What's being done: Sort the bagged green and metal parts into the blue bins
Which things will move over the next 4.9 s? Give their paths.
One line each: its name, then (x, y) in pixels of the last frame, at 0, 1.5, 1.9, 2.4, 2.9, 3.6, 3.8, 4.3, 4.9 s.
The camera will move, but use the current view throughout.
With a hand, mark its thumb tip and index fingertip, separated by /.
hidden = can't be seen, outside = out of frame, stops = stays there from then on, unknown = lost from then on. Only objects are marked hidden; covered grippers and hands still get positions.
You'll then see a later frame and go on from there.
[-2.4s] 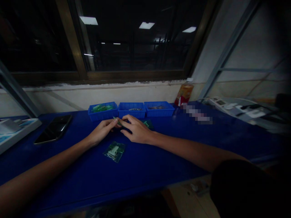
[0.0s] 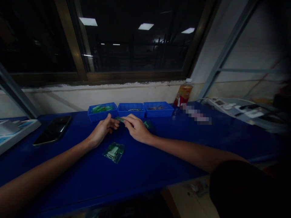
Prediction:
small green plastic bag of parts: (121, 121) (116, 121) (123, 123) (118, 122) (117, 124) (121, 127) (121, 127) (121, 127) (100, 103)
left hand: (112, 114)/(119, 124) (113, 117)/(113, 119) (121, 127)/(123, 126) (111, 114)/(117, 124) (116, 119)/(115, 125) (121, 134)/(120, 131) (120, 134)/(119, 132) (124, 133)/(119, 133) (96, 105)/(96, 108)
right hand: (125, 121)/(120, 121) (124, 127)/(119, 127) (125, 120)/(127, 128) (125, 123)/(121, 124) (126, 127)/(119, 129) (119, 132)/(124, 137) (119, 132)/(123, 136) (119, 131)/(124, 136) (120, 132)/(121, 136)

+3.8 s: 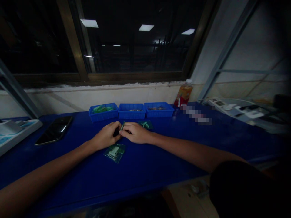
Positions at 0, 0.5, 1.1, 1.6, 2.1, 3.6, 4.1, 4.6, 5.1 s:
small green plastic bag of parts: (122, 127) (122, 127) (101, 104) (98, 108) stops
small green plastic bag of parts: (115, 153) (115, 153) (115, 153) (115, 153) (115, 153) (116, 138) (124, 119) (116, 128) (126, 131)
left hand: (121, 134)/(120, 132) (124, 133)/(119, 134) (97, 106)/(97, 108) (103, 115)/(97, 115) (106, 116)/(101, 106) (112, 122)/(107, 125) (114, 117)/(117, 128) (116, 119)/(114, 122) (127, 137)/(127, 135)
right hand: (120, 132)/(124, 136) (120, 131)/(125, 136) (120, 132)/(121, 136) (120, 132)/(120, 136) (120, 133)/(122, 137) (117, 144)/(116, 132) (129, 120)/(125, 118) (121, 131)/(119, 129) (123, 125)/(120, 127)

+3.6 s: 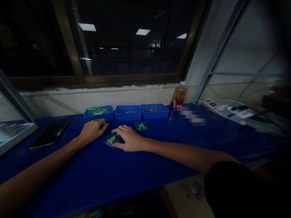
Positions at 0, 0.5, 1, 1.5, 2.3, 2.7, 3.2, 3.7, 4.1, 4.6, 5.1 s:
small green plastic bag of parts: (112, 140) (120, 121) (113, 130) (123, 133) (114, 121) (112, 116) (119, 123) (121, 120) (113, 120) (120, 129) (111, 125)
left hand: (108, 124)/(104, 127) (110, 119)/(114, 130) (112, 121)/(111, 124) (123, 139)/(123, 137) (112, 122)/(110, 125) (110, 119)/(109, 120) (113, 127)/(117, 127) (119, 132)/(119, 135) (111, 119)/(110, 123) (121, 136)/(120, 136) (117, 130)/(120, 131)
right hand: (113, 146)/(112, 134) (125, 122)/(121, 120) (117, 133)/(115, 131) (119, 127)/(116, 128) (123, 123)/(118, 114) (125, 127)/(116, 123) (123, 119)/(119, 127) (125, 121)/(118, 117) (119, 131)/(112, 127) (119, 127)/(121, 134) (118, 134)/(112, 125)

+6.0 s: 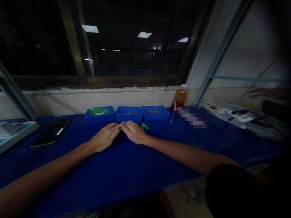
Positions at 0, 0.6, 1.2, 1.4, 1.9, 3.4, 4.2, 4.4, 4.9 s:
small green plastic bag of parts: (122, 125) (116, 124) (119, 123) (123, 130) (117, 127) (97, 110) stops
small green plastic bag of parts: (145, 127) (145, 127) (145, 127) (145, 127) (145, 127) hidden (123, 135) (122, 130) (119, 129)
left hand: (119, 131)/(125, 124) (114, 124)/(117, 131) (117, 126)/(117, 126) (120, 133)/(121, 132) (115, 122)/(115, 130) (95, 119)/(93, 116) (117, 132)/(119, 132) (115, 132)/(118, 131) (116, 132)/(116, 133)
right hand: (121, 125)/(123, 133) (123, 127)/(117, 123) (122, 123)/(122, 128) (122, 122)/(125, 131) (124, 129)/(116, 125) (130, 129)/(133, 127) (125, 136)/(123, 136) (123, 132)/(127, 134) (122, 131)/(123, 131)

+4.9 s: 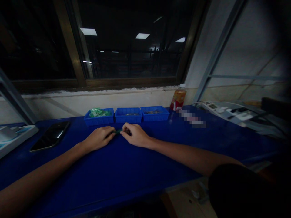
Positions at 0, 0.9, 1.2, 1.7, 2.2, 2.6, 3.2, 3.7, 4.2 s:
small green plastic bag of parts: (118, 131) (121, 131) (124, 123) (120, 130) (120, 123) (123, 127) (118, 130) (115, 126) (123, 135)
left hand: (115, 134)/(116, 135) (113, 134)/(118, 129) (115, 127)/(116, 127) (117, 127)/(118, 131) (116, 129)/(116, 128) (122, 137)/(122, 136) (114, 124)/(117, 134) (113, 124)/(113, 130) (123, 140)/(122, 137)
right hand: (122, 132)/(123, 132) (124, 131)/(124, 122) (126, 125)/(127, 124) (125, 133)/(123, 133) (120, 127)/(122, 133) (120, 128)/(121, 134) (118, 138)/(115, 126) (119, 133)/(120, 131) (122, 125)/(129, 138)

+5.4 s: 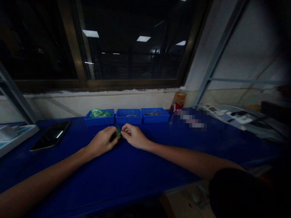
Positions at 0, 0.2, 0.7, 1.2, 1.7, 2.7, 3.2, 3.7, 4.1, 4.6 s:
small green plastic bag of parts: (119, 132) (119, 132) (119, 137) (119, 139) (119, 138) (120, 131) (118, 127) (116, 129) (118, 129) (120, 130)
left hand: (118, 136)/(117, 137) (119, 137)/(118, 138) (119, 139)/(118, 139) (118, 140)/(118, 141) (118, 140)/(118, 142) (115, 135)/(120, 134) (112, 123)/(117, 132) (115, 125)/(114, 128) (118, 129)/(117, 129) (116, 135)/(120, 131)
right hand: (122, 133)/(122, 133) (123, 134)/(122, 133) (123, 135)/(122, 136) (124, 136)/(122, 138) (124, 137)/(123, 139) (121, 129)/(123, 136) (125, 129)/(122, 130) (121, 136)/(124, 136) (122, 126)/(122, 135) (123, 127)/(123, 131)

